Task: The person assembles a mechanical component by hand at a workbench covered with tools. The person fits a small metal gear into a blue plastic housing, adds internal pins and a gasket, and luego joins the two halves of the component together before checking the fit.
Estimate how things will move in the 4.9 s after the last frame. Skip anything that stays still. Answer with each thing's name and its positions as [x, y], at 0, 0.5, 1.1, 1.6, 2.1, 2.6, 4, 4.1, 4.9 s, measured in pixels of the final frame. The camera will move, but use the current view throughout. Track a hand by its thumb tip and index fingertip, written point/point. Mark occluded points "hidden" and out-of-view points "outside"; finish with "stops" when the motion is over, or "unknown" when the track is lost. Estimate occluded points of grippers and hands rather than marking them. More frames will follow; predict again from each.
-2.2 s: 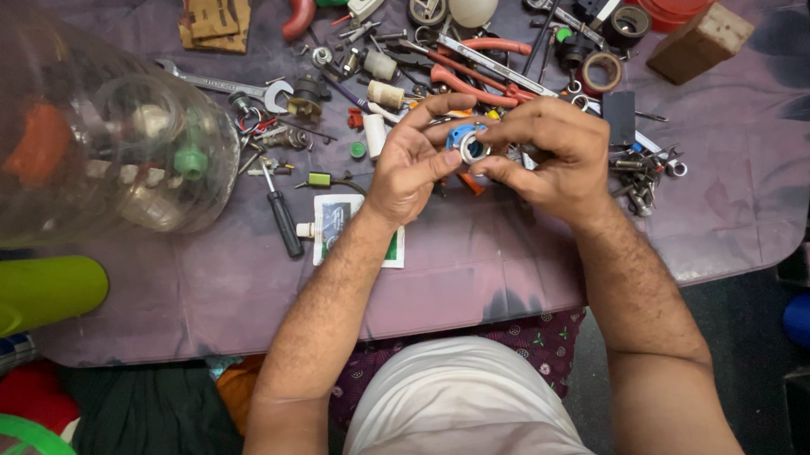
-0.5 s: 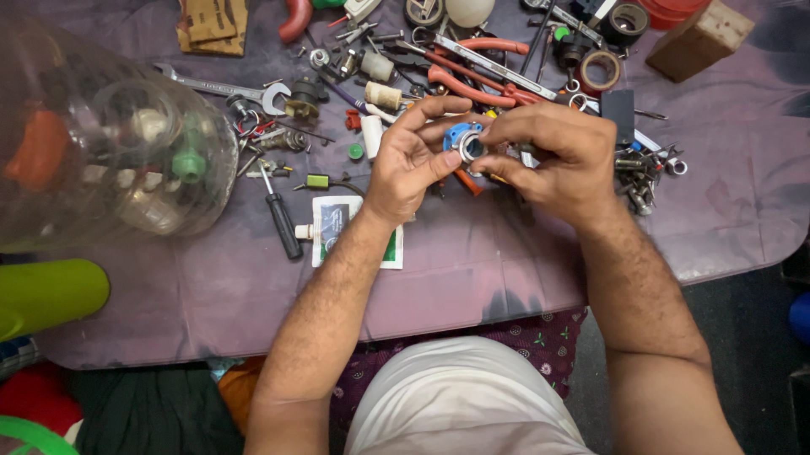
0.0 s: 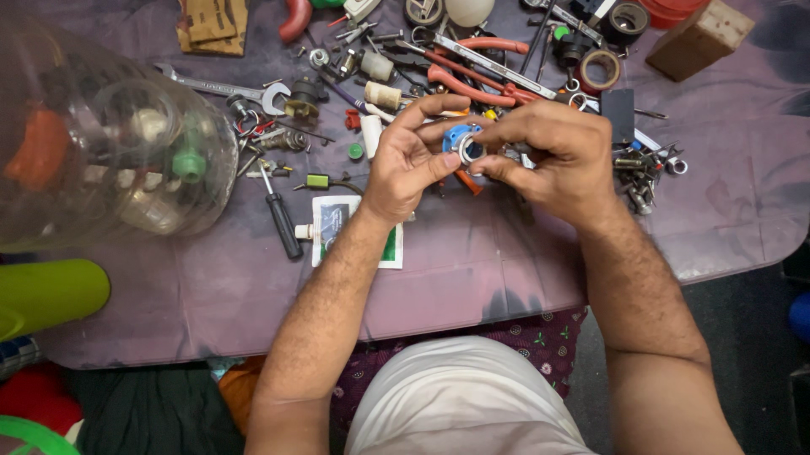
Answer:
blue plastic housing: [461, 136] [458, 138] [455, 130] [448, 123] [444, 122] [431, 112] [452, 126] stops
silver metal cylindrical fitting: [472, 149] [472, 148] [468, 140] [462, 128] [447, 121] [434, 111] [472, 124] [473, 123] [469, 129]
left hand: [457, 156]/[462, 100] [458, 158]/[460, 102] [457, 152]/[454, 98] [453, 144]/[451, 102] [432, 132]/[437, 85] [423, 124]/[423, 76] [461, 151]/[453, 102] [464, 156]/[453, 99] [441, 128]/[455, 89]
right hand: [477, 163]/[485, 132] [475, 162]/[486, 129] [489, 140]/[493, 125] [502, 118]/[508, 111] [499, 122]/[509, 118] [480, 145]/[476, 131] [469, 150]/[483, 105] [470, 147]/[485, 107] [472, 152]/[477, 106]

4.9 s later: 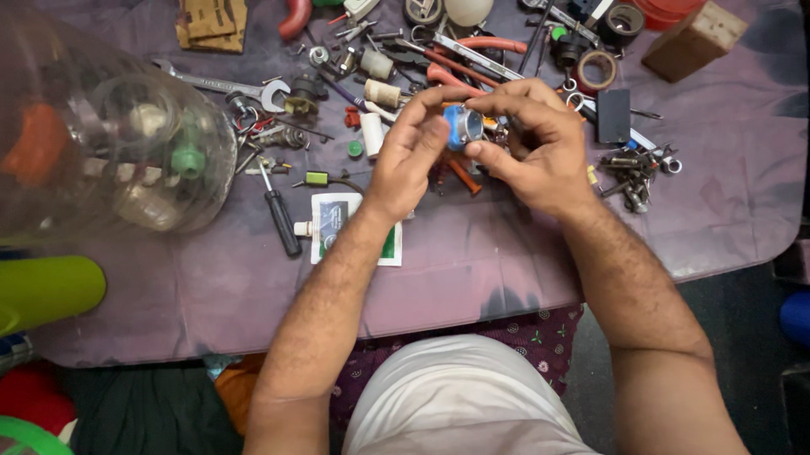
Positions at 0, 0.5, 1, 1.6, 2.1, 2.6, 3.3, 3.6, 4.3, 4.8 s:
blue plastic housing: [454, 126] [457, 130] [449, 136] [455, 131] [453, 135] [455, 134] [461, 131] [458, 133] [451, 116] [437, 134]
silver metal cylindrical fitting: [472, 125] [477, 129] [467, 136] [472, 131] [471, 133] [472, 133] [481, 128] [477, 129] [492, 118] [510, 120]
left hand: [445, 123]/[458, 86] [429, 117]/[463, 95] [416, 106]/[460, 109] [441, 129]/[459, 98] [436, 118]/[465, 105] [439, 116]/[470, 107] [446, 120]/[468, 89] [454, 124]/[463, 95] [437, 118]/[444, 77] [454, 125]/[465, 118]
right hand: [474, 148]/[481, 103] [474, 151]/[482, 107] [462, 162]/[470, 122] [468, 151]/[479, 108] [467, 154]/[478, 112] [473, 148]/[480, 108] [483, 139]/[488, 105] [478, 141]/[482, 104] [491, 132]/[496, 99] [543, 109]/[490, 121]

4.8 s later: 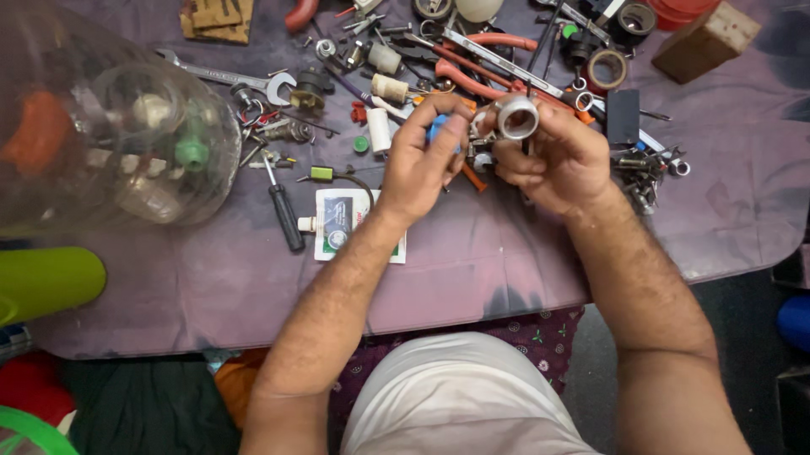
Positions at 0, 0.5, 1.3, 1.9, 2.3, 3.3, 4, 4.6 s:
blue plastic housing: [442, 131] [430, 131] [446, 143] [453, 151] [455, 151] [449, 143] [454, 148] [452, 149]
silver metal cylindrical fitting: [516, 119] [530, 109] [515, 159] [507, 157] [507, 156] [520, 112] [478, 137] [461, 147]
black screwdriver with blue cap: [528, 130] [538, 110] [526, 131] [517, 146] [515, 144] [542, 100] hidden hidden
small metal washer ring: hidden hidden [465, 145] [456, 151] [455, 151] [449, 141] [457, 146] hidden
left hand: [460, 123]/[470, 116] [459, 121]/[460, 112] [412, 103]/[468, 132] [423, 109]/[479, 139] [426, 111]/[479, 139] [425, 113]/[465, 128] [438, 120]/[476, 131] [436, 118]/[474, 129]
right hand: [551, 108]/[496, 119] [545, 104]/[524, 91] [473, 158]/[479, 126] [466, 167]/[465, 134] [465, 165]/[466, 135] [512, 141]/[511, 89] [479, 162]/[490, 117] [458, 176]/[468, 142]

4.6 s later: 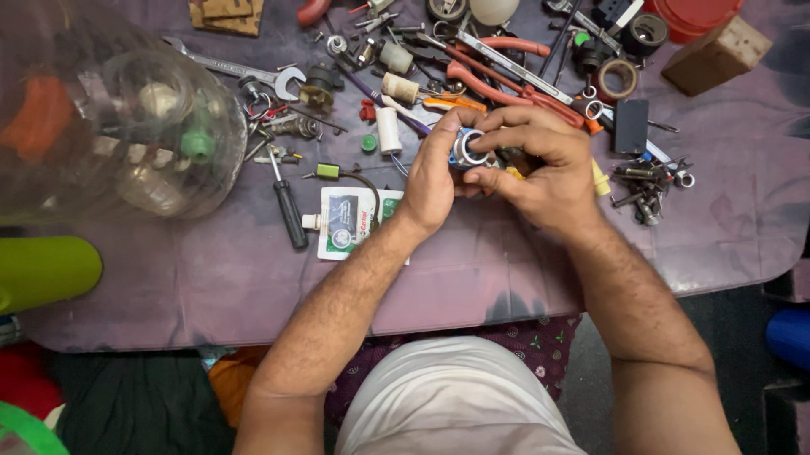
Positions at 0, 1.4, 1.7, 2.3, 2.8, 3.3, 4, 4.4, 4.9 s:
blue plastic housing: [462, 149] [478, 122] [481, 126] [483, 117] [492, 112] [492, 111] [475, 123] [480, 115] [478, 114]
silver metal cylindrical fitting: [473, 148] [501, 121] [504, 122] [499, 117] [510, 112] [511, 112] [493, 123] [497, 116] [478, 113]
left hand: [447, 118]/[485, 130] [477, 139]/[477, 104] [484, 151]/[477, 103] [476, 147]/[493, 117] [489, 153]/[482, 132] [480, 186]/[463, 149] [474, 139]/[460, 111] [468, 128]/[494, 90] [462, 129]/[478, 80]
right hand: [469, 177]/[481, 144] [504, 139]/[517, 101] [509, 140]/[518, 106] [508, 132]/[518, 105] [510, 128]/[519, 99] [515, 125]/[523, 97] [495, 139]/[507, 108] [499, 149]/[532, 98] [524, 134]/[537, 86]

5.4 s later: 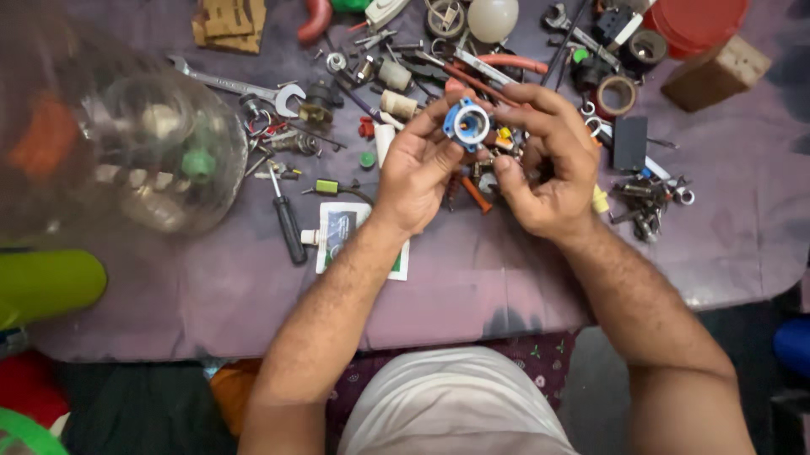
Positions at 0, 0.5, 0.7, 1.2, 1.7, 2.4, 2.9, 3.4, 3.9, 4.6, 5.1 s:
blue plastic housing: [466, 124] [466, 123] [467, 123] [458, 122] [477, 143] [472, 138] [470, 139] [474, 151] [475, 154] [466, 147] [473, 153]
silver metal cylindrical fitting: [471, 124] [471, 123] [472, 124] [465, 121] [479, 137] [476, 135] [474, 136] [478, 146] [479, 149] [467, 142] [477, 149]
black screwdriver with blue cap: hidden hidden hidden hidden hidden hidden hidden hidden hidden [582, 117] [552, 158]
left hand: [458, 143]/[465, 96] [460, 139]/[463, 93] [460, 142]/[461, 94] [454, 138]/[457, 93] [454, 144]/[481, 112] [449, 142]/[477, 111] [458, 149]/[475, 109] [456, 147]/[488, 123] [451, 146]/[490, 129] [438, 141]/[483, 119] [448, 145]/[491, 122]
right hand: [498, 154]/[498, 121] [501, 158]/[508, 110] [503, 159]/[508, 116] [488, 163]/[491, 114] [497, 151]/[508, 106] [489, 154]/[500, 117] [496, 142]/[501, 125] [505, 138]/[505, 128] [506, 141]/[507, 129] [564, 136]/[565, 90] [523, 156]/[527, 141]

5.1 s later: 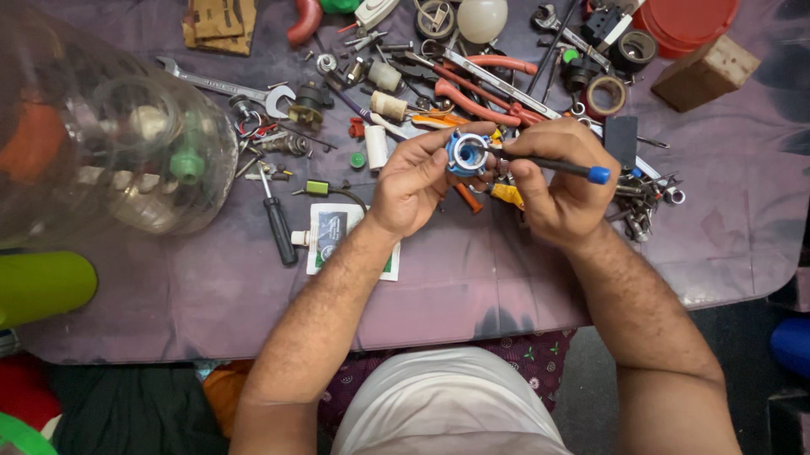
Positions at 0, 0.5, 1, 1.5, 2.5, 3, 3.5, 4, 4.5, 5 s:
blue plastic housing: [466, 155] [471, 158] [471, 157] [465, 152] [436, 126] [439, 128] [446, 126] stops
silver metal cylindrical fitting: [470, 152] [476, 155] [475, 154] [466, 148] [438, 119] [437, 116] [445, 112] stops
black screwdriver with blue cap: [544, 162] [542, 163] [542, 161] [579, 169] [519, 142] stops
left hand: [440, 147]/[484, 124] [447, 151]/[489, 129] [445, 151]/[487, 130] [442, 148]/[481, 122] [420, 130]/[439, 90] [417, 125]/[432, 97] [422, 123]/[434, 95] [421, 126]/[433, 98] stops
right hand: [515, 159]/[519, 144] [501, 154]/[510, 142] [503, 152]/[512, 142] [540, 159]/[540, 145] [506, 143]/[516, 129] [502, 141]/[513, 128] [503, 140]/[514, 127] [502, 139]/[512, 127] stops

